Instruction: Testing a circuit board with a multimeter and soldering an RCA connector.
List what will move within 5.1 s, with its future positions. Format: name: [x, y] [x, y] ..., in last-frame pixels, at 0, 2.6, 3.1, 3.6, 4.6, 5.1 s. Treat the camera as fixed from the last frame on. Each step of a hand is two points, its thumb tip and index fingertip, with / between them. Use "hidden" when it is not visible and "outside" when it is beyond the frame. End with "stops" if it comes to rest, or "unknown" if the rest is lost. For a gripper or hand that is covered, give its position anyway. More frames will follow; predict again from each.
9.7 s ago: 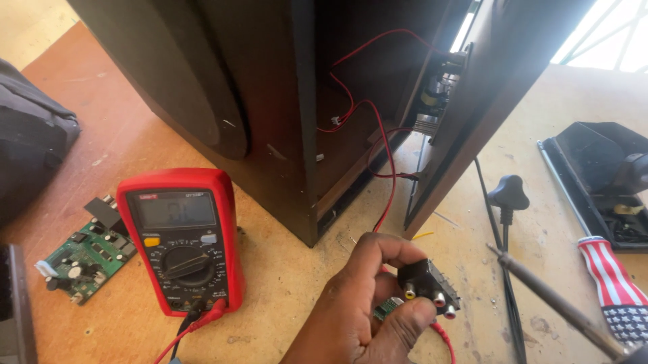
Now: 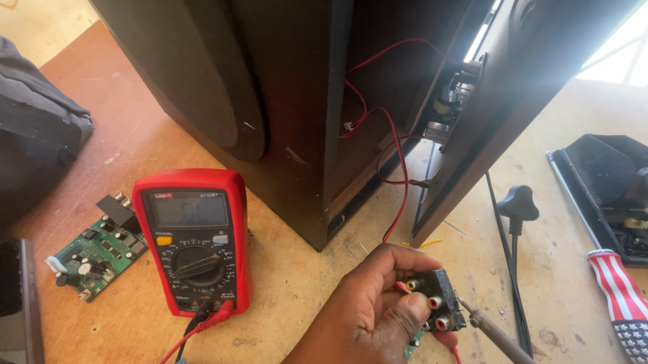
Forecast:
black RCA connector block: [436, 299] [427, 296] [431, 281] [463, 309] [400, 261] [380, 213]
left hand: [424, 299]/[440, 270] [417, 295]/[438, 266] [434, 286]/[437, 250] [460, 333]/[481, 275] [426, 298]/[402, 220] [361, 291]/[358, 214]

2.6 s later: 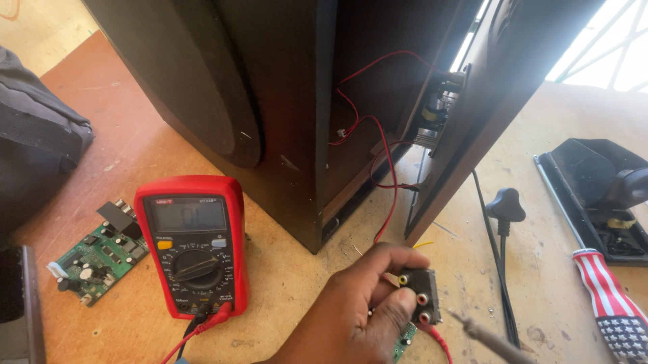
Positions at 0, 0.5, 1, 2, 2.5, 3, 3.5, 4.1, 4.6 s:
black RCA connector block: [419, 295] [422, 280] [452, 306] [391, 260] [371, 215] hidden hidden hidden hidden
left hand: [409, 294]/[429, 266] [424, 284]/[428, 250] [449, 329]/[469, 274] [415, 295]/[393, 221] [354, 290]/[350, 216] [329, 272]/[338, 222] [335, 287]/[346, 267] [370, 307]/[382, 288] [366, 337]/[362, 311]

